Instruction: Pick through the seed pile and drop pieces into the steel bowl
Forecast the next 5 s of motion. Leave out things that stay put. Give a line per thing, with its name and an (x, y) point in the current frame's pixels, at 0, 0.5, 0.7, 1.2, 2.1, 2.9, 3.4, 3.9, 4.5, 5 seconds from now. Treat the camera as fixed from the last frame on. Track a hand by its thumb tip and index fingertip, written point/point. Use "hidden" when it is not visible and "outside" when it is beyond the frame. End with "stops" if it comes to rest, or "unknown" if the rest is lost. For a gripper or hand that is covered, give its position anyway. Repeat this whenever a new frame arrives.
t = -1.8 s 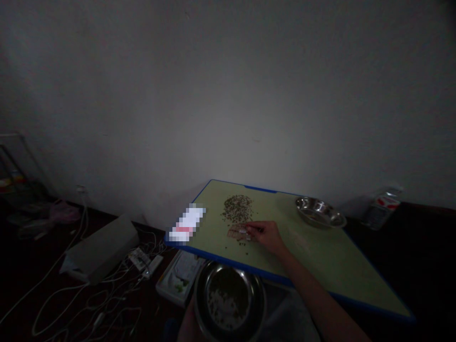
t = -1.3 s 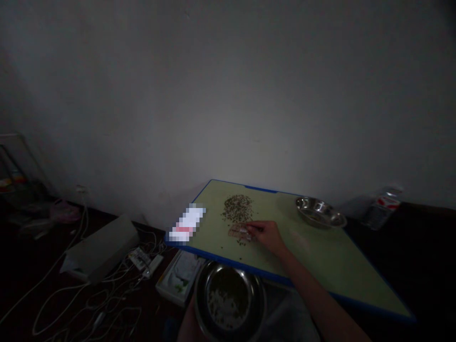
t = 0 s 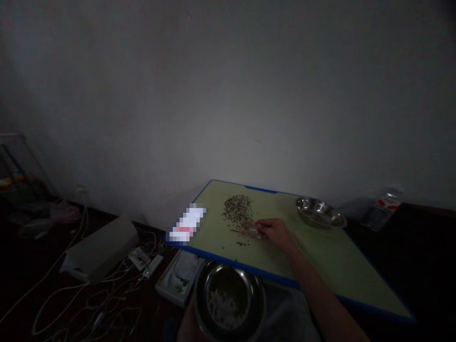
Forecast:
clear plastic scraper: (248, 231) (243, 233) (243, 232) (241, 233) (239, 236) (239, 239) stops
right hand: (257, 225)/(253, 230) (252, 226)/(248, 229) (252, 226)/(247, 226) (250, 226)/(244, 225) (248, 229)/(243, 228) (246, 232)/(243, 232) stops

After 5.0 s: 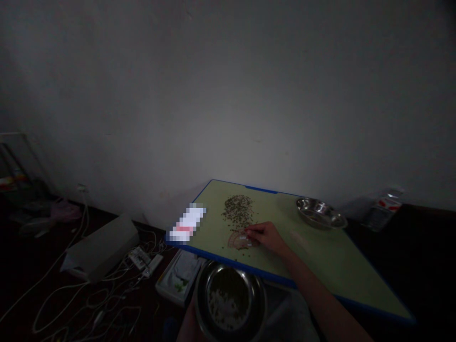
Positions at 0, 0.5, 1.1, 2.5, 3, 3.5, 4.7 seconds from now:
clear plastic scraper: (239, 240) (239, 240) (240, 239) (235, 246) (266, 243) (265, 234) (263, 240)
steel bowl with green seeds: (231, 300) (231, 300) (230, 300) (223, 298) stops
left hand: (201, 286)/(223, 279) (200, 288)/(223, 279) (199, 287)/(226, 284) (206, 286)/(218, 266) (194, 283)/(214, 284) (194, 298)/(209, 277) (194, 285)/(217, 284)
right hand: (246, 232)/(243, 234) (247, 233)/(243, 234) (248, 232)/(243, 231) (246, 243)/(240, 242) (275, 245)/(271, 243) (277, 239)/(271, 235) (274, 243)/(268, 240)

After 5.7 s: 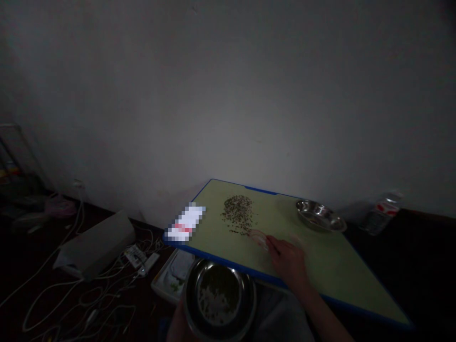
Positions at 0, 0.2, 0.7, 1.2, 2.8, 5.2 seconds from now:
clear plastic scraper: (259, 239) (258, 239) (251, 238) (248, 236) (236, 232) (244, 245)
right hand: (270, 241)/(265, 239) (269, 242)/(264, 239) (263, 239)/(256, 238) (261, 239)/(256, 237) (248, 232)/(244, 238) (239, 272)/(239, 280)

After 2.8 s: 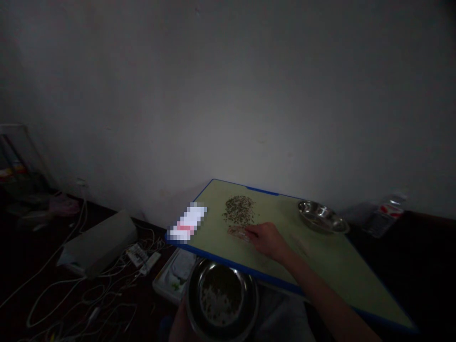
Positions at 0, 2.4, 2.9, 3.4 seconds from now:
clear plastic scraper: (238, 232) (246, 246) (277, 239) (290, 239)
left hand: (194, 285)/(218, 286) (218, 297)/(217, 277) (200, 302)/(207, 276) (205, 310)/(216, 286)
right hand: (249, 233)/(245, 238) (240, 272)/(240, 280) (281, 254)/(277, 256) (293, 253)/(287, 250)

